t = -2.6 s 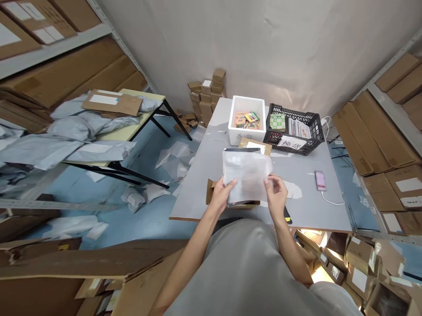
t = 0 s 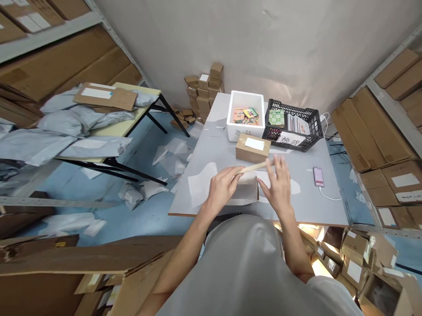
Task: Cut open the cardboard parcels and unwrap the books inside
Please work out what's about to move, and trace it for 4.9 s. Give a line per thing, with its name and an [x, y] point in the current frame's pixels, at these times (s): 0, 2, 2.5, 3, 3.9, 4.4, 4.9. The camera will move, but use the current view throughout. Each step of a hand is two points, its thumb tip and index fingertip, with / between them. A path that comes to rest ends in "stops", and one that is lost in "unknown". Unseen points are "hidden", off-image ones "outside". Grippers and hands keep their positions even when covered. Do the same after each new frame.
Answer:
dark paperback book: [253, 168] [240, 154] [248, 157] [249, 148] [250, 153] [264, 164] [257, 178]
right hand: [259, 176]/[264, 159] [237, 176]/[234, 167] [254, 170]/[254, 161] [248, 164]/[252, 156] [256, 169]/[265, 156] [269, 170]/[269, 173] [267, 180]/[264, 173]

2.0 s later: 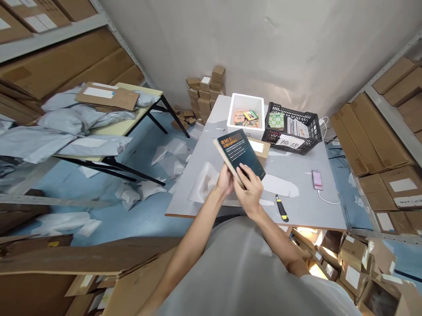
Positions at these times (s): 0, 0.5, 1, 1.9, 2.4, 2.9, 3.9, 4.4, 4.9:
dark paperback book: [240, 156] [248, 160] [249, 150] [249, 155] [263, 166] [256, 181] [253, 163] [261, 167] [266, 169]
right hand: [236, 177]/[234, 168] [253, 172]/[254, 163] [247, 166]/[251, 158] [255, 171]/[264, 158] [268, 172]/[268, 176] [265, 182]/[263, 175] [268, 171]/[266, 171] [260, 174]/[256, 171] [271, 180]/[268, 173]

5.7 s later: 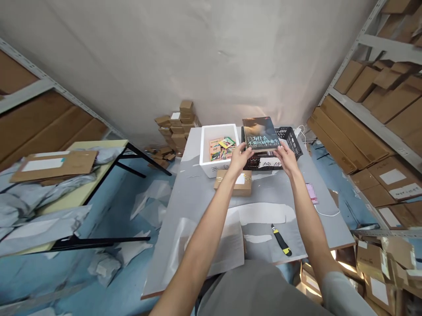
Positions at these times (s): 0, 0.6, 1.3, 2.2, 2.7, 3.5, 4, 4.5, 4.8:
long cardboard box with open flaps: [208, 251] [208, 251] [230, 252] [208, 253] [213, 254] [217, 252] [219, 248] [221, 244] [230, 237]
dark paperback book: [260, 135] [255, 145] stops
white foam wrapping sheet: [218, 244] [218, 244] [196, 249] [242, 241] [222, 242] [218, 249] [220, 247] hidden hidden
left hand: [253, 145]/[249, 142] [194, 245]/[180, 239] [191, 250]/[194, 253] [240, 258]/[242, 240] [210, 278]/[218, 276] [208, 282]/[212, 279] [224, 280]/[220, 260] [207, 252]/[196, 242] [207, 248]/[209, 240]
right hand: [275, 145]/[277, 140] [250, 237]/[253, 227] [237, 239]/[232, 232] [239, 255]/[247, 228] [235, 248]/[229, 239] [231, 241]/[228, 227] [232, 225]/[237, 210] [237, 238]/[238, 229] [253, 230]/[252, 223]

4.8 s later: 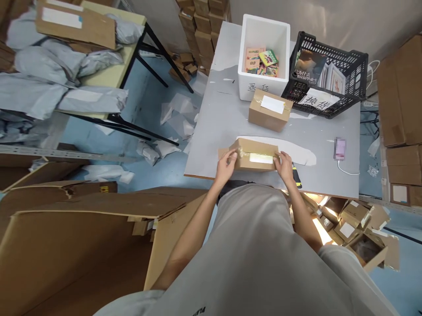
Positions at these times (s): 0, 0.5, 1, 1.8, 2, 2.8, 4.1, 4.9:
long cardboard box with open flaps: [255, 155] [265, 160] [259, 153] [260, 162] [260, 163] [258, 168] [253, 164] [260, 185]
white foam wrapping sheet: hidden hidden hidden hidden hidden [258, 165] [253, 167] [260, 188]
left hand: [235, 154]/[236, 151] [248, 156]/[246, 156] [245, 151]/[249, 149] [241, 159]/[239, 158] [241, 158]/[239, 160] [243, 178]/[247, 167] [235, 163]/[226, 153] [227, 173]/[243, 173]
right hand: [274, 158]/[274, 153] [287, 157]/[286, 152] [278, 156]/[271, 158] [282, 162]/[283, 159] [277, 162]/[281, 160] [274, 155]/[280, 144] [272, 168]/[273, 155] [290, 192]/[288, 180]

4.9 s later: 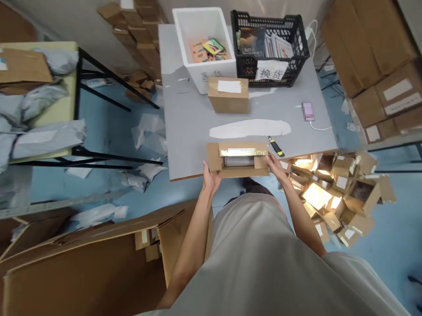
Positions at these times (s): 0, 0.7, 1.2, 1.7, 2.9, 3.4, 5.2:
long cardboard box with open flaps: [239, 160] [329, 190] [392, 197] hidden hidden hidden hidden
white foam wrapping sheet: [239, 162] [324, 190] hidden hidden hidden hidden hidden
left hand: [202, 158]/[220, 155] [311, 173]/[312, 176] [370, 189]/[363, 188] [323, 179]/[314, 180] [130, 250]/[145, 245] [147, 292]/[149, 290] [190, 260]/[192, 258]
right hand: [265, 155]/[265, 149] [354, 196]/[341, 190] [408, 218]/[400, 212] [335, 172]/[332, 174] [143, 197]/[155, 195] [141, 263]/[150, 257] unknown

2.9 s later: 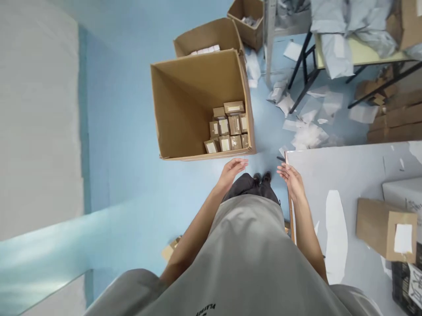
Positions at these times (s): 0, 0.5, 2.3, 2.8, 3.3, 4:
small taped parcel with white label: [211, 147] [211, 147] [207, 149] [191, 105] [276, 151] [304, 192]
small taped parcel with white label: [225, 143] [225, 143] hidden [206, 106] [292, 177] [323, 216]
left hand: [246, 162]/[243, 163] [201, 148]/[202, 149] [204, 148]/[205, 149] [177, 112]/[181, 104] [258, 149]/[269, 143] [289, 177]/[296, 169]
right hand: [285, 165]/[281, 165] [223, 143]/[224, 145] unknown

